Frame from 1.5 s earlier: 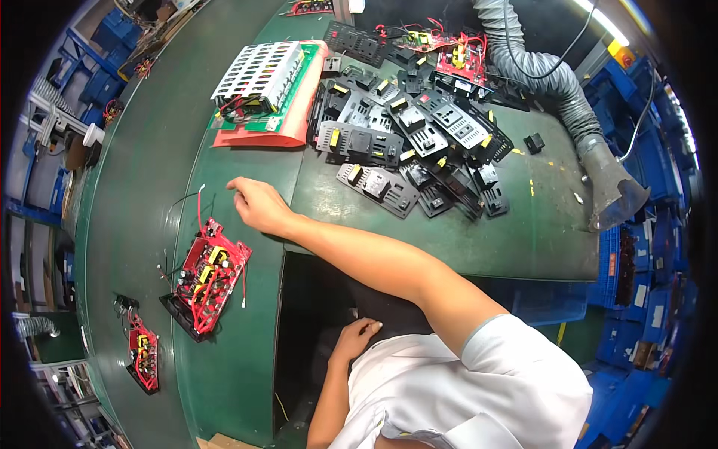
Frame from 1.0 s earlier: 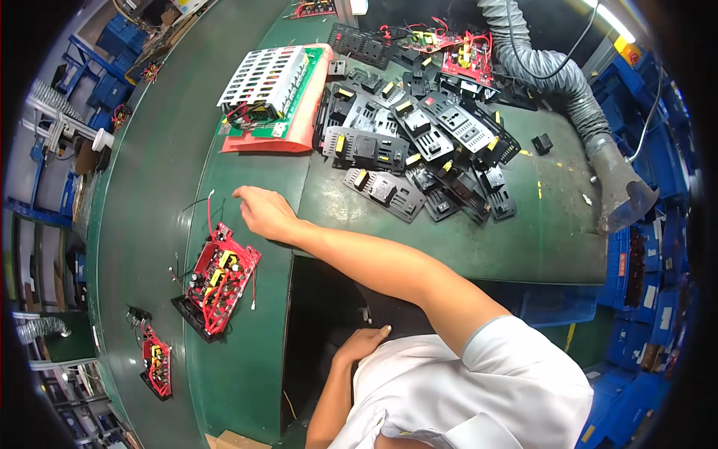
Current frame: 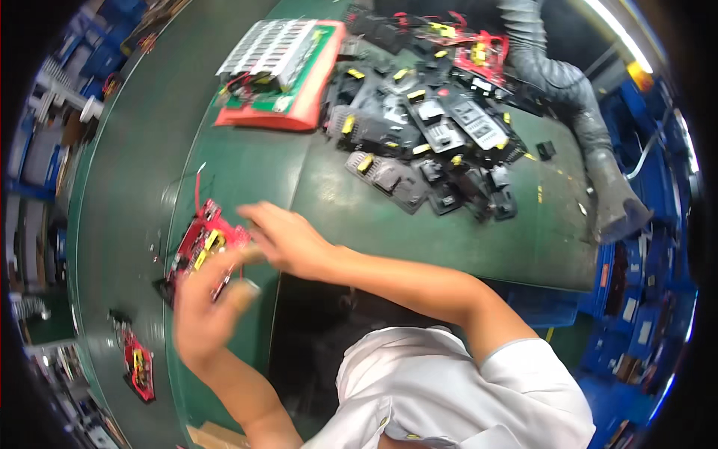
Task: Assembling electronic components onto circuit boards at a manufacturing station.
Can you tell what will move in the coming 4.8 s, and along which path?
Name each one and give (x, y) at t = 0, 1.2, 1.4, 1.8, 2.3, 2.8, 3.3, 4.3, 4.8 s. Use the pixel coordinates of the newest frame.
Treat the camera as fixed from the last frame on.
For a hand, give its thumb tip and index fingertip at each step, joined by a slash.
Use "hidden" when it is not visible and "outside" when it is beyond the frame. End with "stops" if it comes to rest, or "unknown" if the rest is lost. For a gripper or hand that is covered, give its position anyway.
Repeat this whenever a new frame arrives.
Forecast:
black plastic end panel with yellow part: (374, 134) (399, 108) (348, 102) (266, 147) (261, 146) (251, 159) (252, 154) (248, 156) (247, 164)
left hand: (252, 292)/(252, 253) (192, 175)/(188, 163) (241, 159)/(230, 133) (214, 168)/(210, 148) (221, 171)/(220, 163) (220, 175)/(222, 165) (221, 175)/(221, 166) (191, 195)/(188, 183) (188, 161)/(194, 156)
right hand: (259, 233)/(246, 212) (390, 132)/(394, 91) (311, 120)/(317, 91) (246, 162)/(249, 136) (249, 146)/(245, 125) (239, 161)/(231, 149) (240, 158)/(235, 142) (235, 172)/(229, 148) (235, 182)/(227, 152)

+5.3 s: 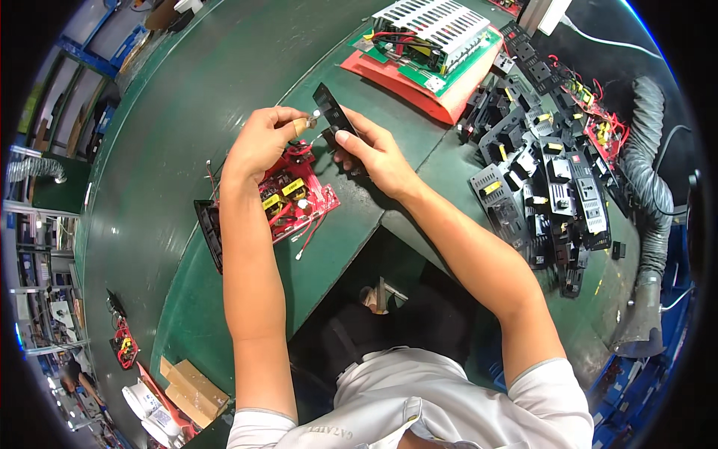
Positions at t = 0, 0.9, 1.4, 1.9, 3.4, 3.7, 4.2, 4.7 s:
black plastic end panel with yellow part: (339, 123) (345, 121) (353, 117) (345, 120) (347, 117) (340, 123) (330, 117) (320, 122)
left hand: (305, 123)/(309, 120) (310, 111)/(306, 106) (208, 166)/(203, 149) (198, 184)/(196, 143) (303, 142)/(304, 133) (310, 148)/(310, 140) (304, 144)/(306, 136) (304, 144)/(306, 141)
right hand: (338, 135)/(330, 109) (341, 131)/(335, 113) (347, 126)/(341, 112) (337, 129)/(336, 105) (344, 118)/(336, 109) (338, 124)/(325, 118) (328, 124)/(321, 101) (314, 133)/(324, 98)

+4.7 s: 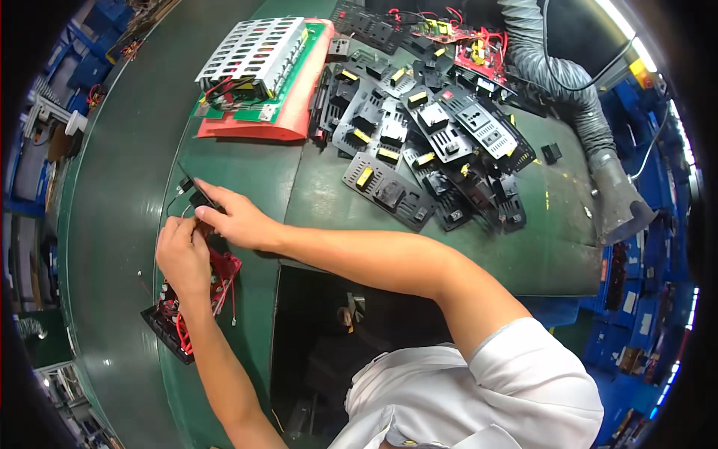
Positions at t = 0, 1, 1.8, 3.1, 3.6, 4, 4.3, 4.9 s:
black plastic end panel with yellow part: (201, 198) (215, 191) (204, 203) (211, 213) (213, 212) stops
left hand: (195, 225)/(195, 221) (175, 212)/(176, 201) (168, 225)/(167, 213) (178, 226)/(176, 218) (184, 224)/(178, 217) (104, 291)/(88, 266) (119, 287)/(103, 261) (235, 253)/(238, 231)
right hand: (199, 211)/(196, 174) (212, 209)/(204, 173) (201, 220)/(194, 179) (207, 231)/(190, 191) (209, 230)/(190, 191) (253, 274)/(214, 262) (259, 294)/(256, 288) (239, 248)/(238, 242)

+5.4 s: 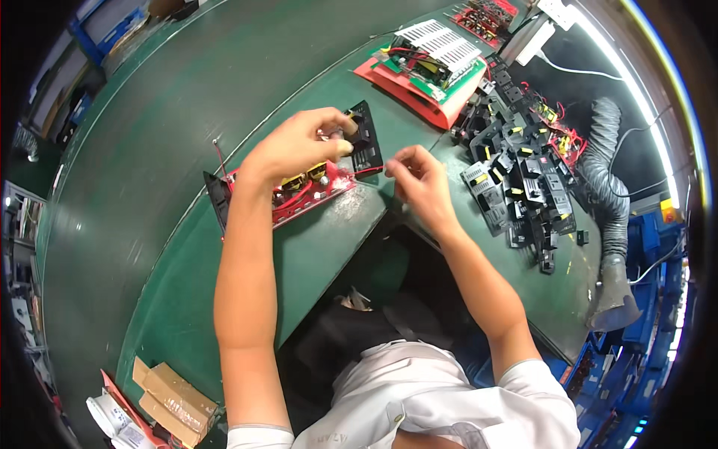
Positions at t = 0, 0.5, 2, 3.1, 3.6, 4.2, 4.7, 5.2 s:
black plastic end panel with yellow part: (363, 138) (363, 138) (337, 120) (336, 119) (338, 123) (341, 120) (337, 121) (335, 121)
left hand: (343, 151)/(347, 139) (348, 178)/(352, 173) (321, 147)/(320, 142) (324, 152)/(322, 147) stops
right hand: (386, 163)/(389, 163) (365, 169)/(361, 171) (342, 150)/(342, 127) (338, 151)/(342, 139) (340, 153)/(343, 142) (345, 150)/(346, 137) (339, 154)/(343, 138) (338, 152)/(341, 135)

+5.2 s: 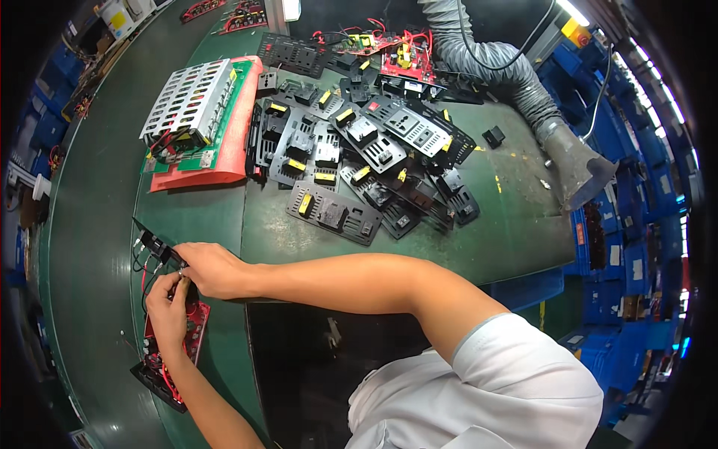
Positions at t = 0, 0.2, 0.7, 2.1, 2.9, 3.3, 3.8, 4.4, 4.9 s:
right hand: (187, 273)/(179, 255) (187, 272)/(183, 257) (185, 273)/(181, 260) (188, 257)/(180, 244) (188, 262)/(177, 244) (194, 275)/(175, 247) (190, 264)/(174, 245) stops

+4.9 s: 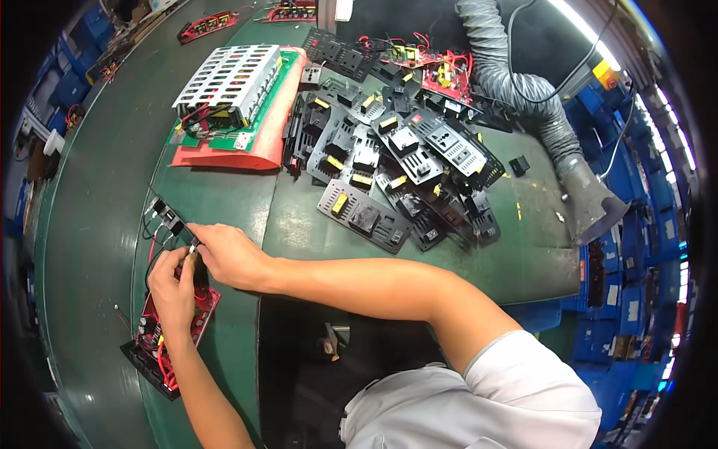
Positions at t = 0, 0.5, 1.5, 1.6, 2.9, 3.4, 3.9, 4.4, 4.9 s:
right hand: (203, 248)/(191, 226) (202, 251)/(192, 229) (203, 253)/(194, 235) (202, 253)/(191, 231) (206, 241)/(193, 224) (207, 242)/(194, 225) (208, 239)/(198, 225) (205, 243)/(193, 230) (200, 262)/(190, 244)

